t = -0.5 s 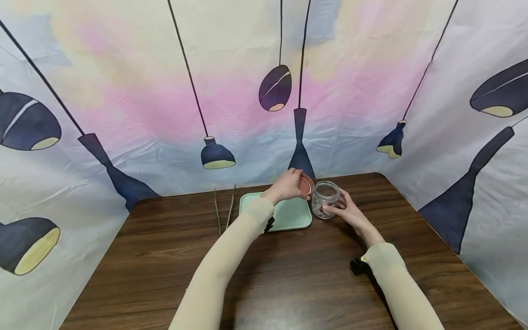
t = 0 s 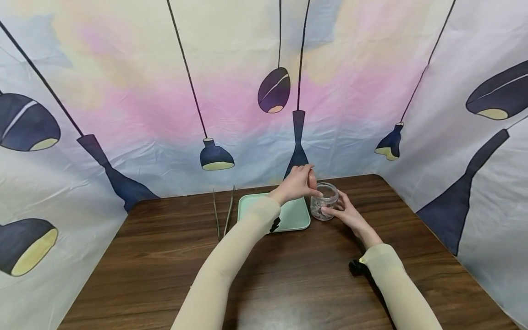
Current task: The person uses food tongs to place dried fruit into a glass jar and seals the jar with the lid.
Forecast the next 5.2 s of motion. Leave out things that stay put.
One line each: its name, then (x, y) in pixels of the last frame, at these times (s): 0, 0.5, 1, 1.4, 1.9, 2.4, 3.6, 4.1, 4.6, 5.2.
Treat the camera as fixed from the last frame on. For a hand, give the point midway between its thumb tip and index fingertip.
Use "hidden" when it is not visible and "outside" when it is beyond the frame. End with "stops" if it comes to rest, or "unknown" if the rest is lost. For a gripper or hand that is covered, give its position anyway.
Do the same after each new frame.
round reddish-brown jar lid: (312, 181) (331, 187) (331, 190) (328, 191) stops
left hand: (313, 179) (330, 186) (331, 191) (325, 190) (314, 193) (310, 187) (307, 187) (312, 180) (315, 190) (320, 191)

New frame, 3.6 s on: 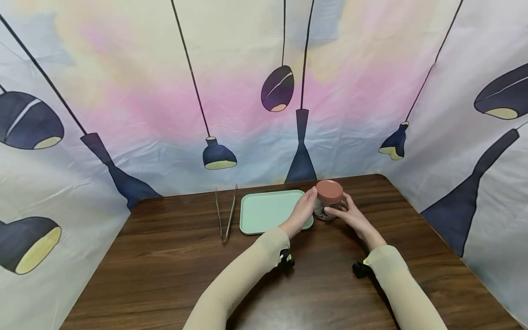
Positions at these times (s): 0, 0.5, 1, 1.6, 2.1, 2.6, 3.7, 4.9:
left hand: (310, 187) (315, 180) (318, 190) (324, 191) (325, 193) (324, 194) stops

